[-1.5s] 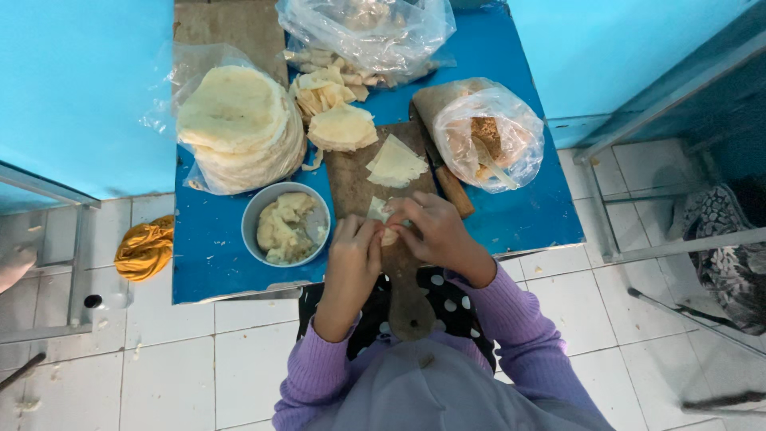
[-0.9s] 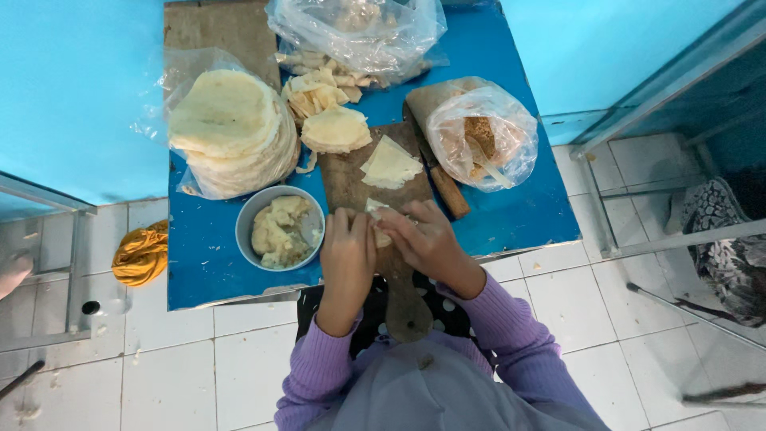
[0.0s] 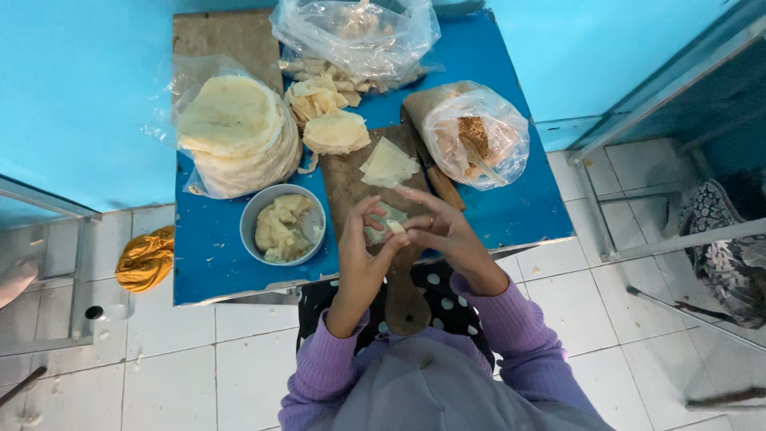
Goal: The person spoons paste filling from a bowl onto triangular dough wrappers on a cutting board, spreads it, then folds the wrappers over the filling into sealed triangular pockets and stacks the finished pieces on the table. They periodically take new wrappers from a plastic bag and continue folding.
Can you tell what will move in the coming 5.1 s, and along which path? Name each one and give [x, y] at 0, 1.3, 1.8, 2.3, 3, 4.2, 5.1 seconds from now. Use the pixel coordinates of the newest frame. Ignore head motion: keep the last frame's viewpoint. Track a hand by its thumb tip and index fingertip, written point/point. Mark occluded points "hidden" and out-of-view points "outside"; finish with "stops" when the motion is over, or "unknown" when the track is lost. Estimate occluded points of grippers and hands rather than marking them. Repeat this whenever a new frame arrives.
small plastic spoon: [481, 166] [477, 161] [476, 162] [486, 158] [402, 227] [479, 167] [479, 167]
triangular dough wrapper: [379, 224] [385, 218] [409, 215] [387, 233] [385, 231] [388, 230] [382, 225]
left hand: [404, 236]/[377, 199] [374, 222]/[362, 213] [394, 214]/[381, 202] [370, 244]/[353, 215] [364, 241]/[347, 214] [379, 241]/[378, 232] [382, 246]/[384, 236]
right hand: [409, 235]/[400, 192] [484, 170]/[497, 150] [479, 172]/[492, 153] [510, 165]/[526, 148] [431, 227]/[440, 207] [408, 238]/[418, 204] [397, 250]/[398, 217]

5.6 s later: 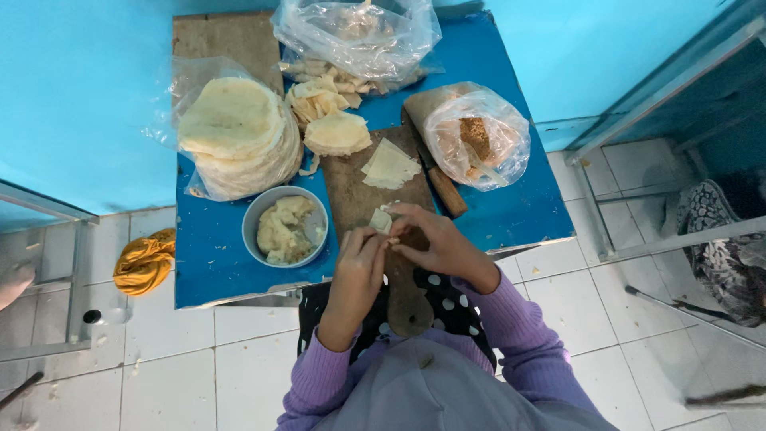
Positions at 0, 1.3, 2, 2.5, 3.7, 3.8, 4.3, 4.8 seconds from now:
small plastic spoon: [480, 168] [480, 168] [480, 168] [480, 168] [473, 153] [473, 154] [484, 153] [476, 155]
triangular dough wrapper: [383, 225] [377, 220] [375, 209] [391, 218] hidden hidden hidden hidden
triangular dough wrapper: [389, 165] [389, 165] [389, 165] [389, 165] [386, 172] [388, 188] [381, 231] [380, 232]
left hand: [384, 247]/[385, 236] [372, 229]/[374, 224] [367, 217]/[355, 187] [397, 228]/[373, 193] [370, 165]/[362, 160] [371, 187]/[362, 183] [367, 250]/[356, 225] [363, 247]/[355, 232]
right hand: [398, 248]/[391, 208] [388, 233]/[378, 206] [386, 213]/[375, 176] [403, 227]/[393, 183] [480, 161]/[495, 141] [480, 160]/[493, 140] [514, 161]/[531, 146] [486, 157]/[500, 143]

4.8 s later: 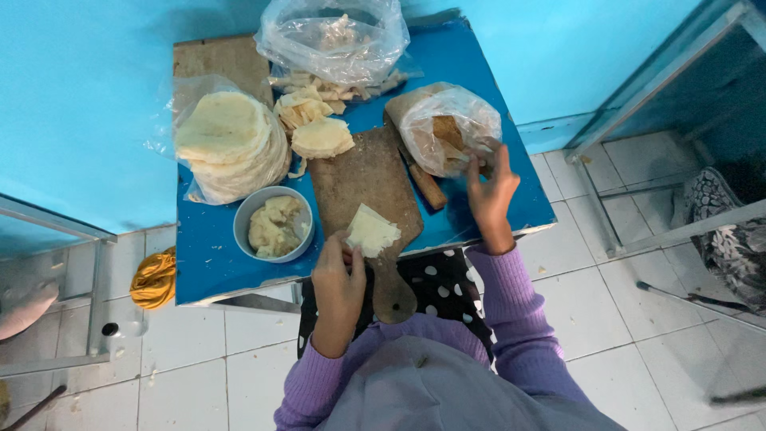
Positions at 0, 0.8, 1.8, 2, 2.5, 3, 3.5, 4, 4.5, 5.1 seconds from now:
small plastic spoon: [463, 154] [405, 225] [456, 183] [476, 156] [466, 164] stops
left hand: [358, 248]/[349, 233] [358, 252]/[352, 241] [359, 254]/[350, 245] [359, 253]/[352, 244] [373, 251]/[368, 242] [374, 250]/[371, 239] [374, 250]/[373, 237] [379, 263]/[373, 243] stops
right hand: [474, 155]/[485, 141] [441, 217]/[450, 196] [495, 188]/[519, 175] [501, 159]/[519, 138] [402, 238]/[409, 209] [393, 237]/[399, 212] [383, 250]/[385, 222] [390, 246]/[382, 220] [392, 247]/[390, 213] [391, 254]/[378, 227]

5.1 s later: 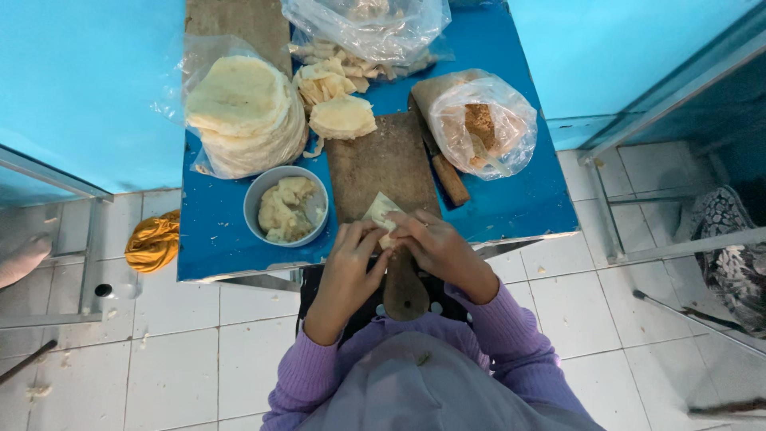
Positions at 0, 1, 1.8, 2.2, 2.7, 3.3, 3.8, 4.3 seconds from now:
triangular dough wrapper: [383, 214] [383, 211] [383, 208] [380, 213] [374, 208] [394, 207] [410, 220] outside
left hand: [387, 253]/[384, 230] [381, 233]/[379, 228] [376, 225]/[378, 219] [374, 220]/[373, 214] [371, 219]/[365, 192] [395, 220]/[376, 182] [384, 233]/[365, 196] [385, 231]/[376, 213]
right hand: [400, 245]/[390, 216] [396, 230]/[391, 210] [393, 222]/[384, 197] [389, 222]/[381, 201] [387, 219]/[373, 190] [406, 214]/[405, 173] [417, 225]/[400, 180] [469, 13]/outside

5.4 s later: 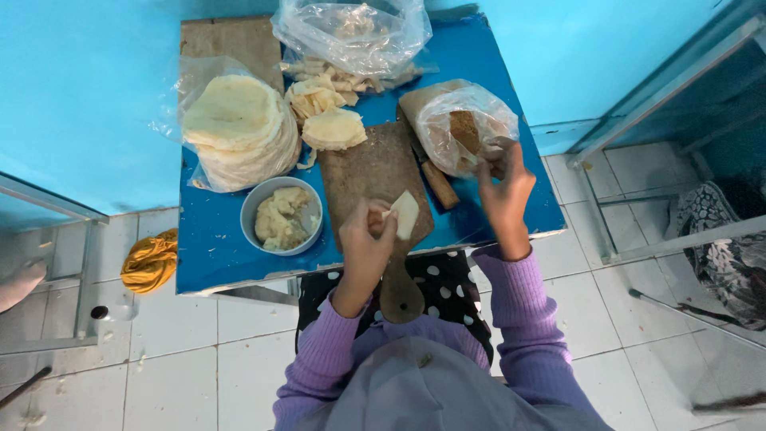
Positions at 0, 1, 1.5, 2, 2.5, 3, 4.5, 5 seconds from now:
small plastic spoon: [476, 157] [432, 211] [401, 228] [405, 229] [409, 226] [478, 160] stops
triangular dough wrapper: [403, 214] [386, 235] [384, 234] stops
left hand: [396, 212]/[387, 211] [368, 242]/[363, 234] [365, 239]/[358, 224] [373, 243]/[359, 222] [377, 237]/[359, 214] [363, 243]/[355, 218] stops
right hand: [482, 158]/[495, 142] [468, 211]/[481, 194] [435, 224]/[445, 215] [442, 224]/[448, 217] [443, 221]/[451, 210] [498, 170]/[523, 150] [389, 240]/[400, 204] [390, 240]/[393, 206]

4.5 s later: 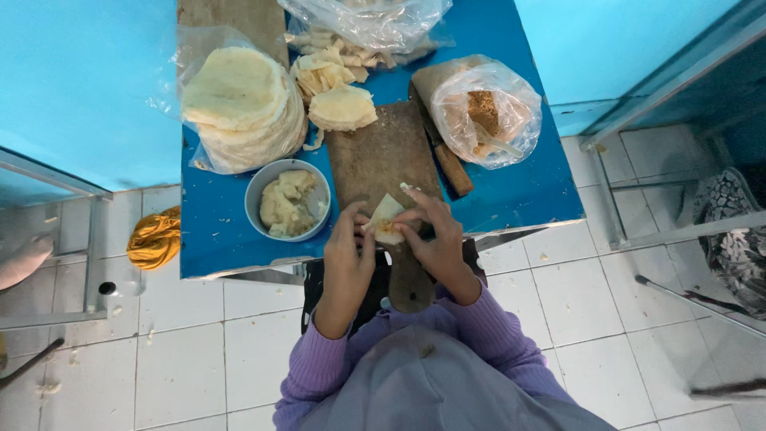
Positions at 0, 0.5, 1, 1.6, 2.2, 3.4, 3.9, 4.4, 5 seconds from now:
triangular dough wrapper: [388, 221] [389, 222] [391, 223] [395, 220] [388, 215] [388, 210] [387, 210] [390, 203] [386, 201]
left hand: [370, 228]/[361, 203] [372, 228]/[363, 203] [373, 233]/[362, 208] [379, 230]/[382, 217] [388, 231]/[387, 215] [381, 226]/[381, 219] [384, 228]/[383, 221] [381, 214]/[379, 210] [378, 208]/[378, 203]
right hand: [397, 225]/[409, 188] [398, 225]/[402, 190] [420, 229]/[434, 192] [401, 229]/[424, 189] [399, 232]/[415, 202] [397, 220]/[400, 185] [398, 226]/[392, 192] [398, 219]/[392, 187] [400, 214]/[391, 191]

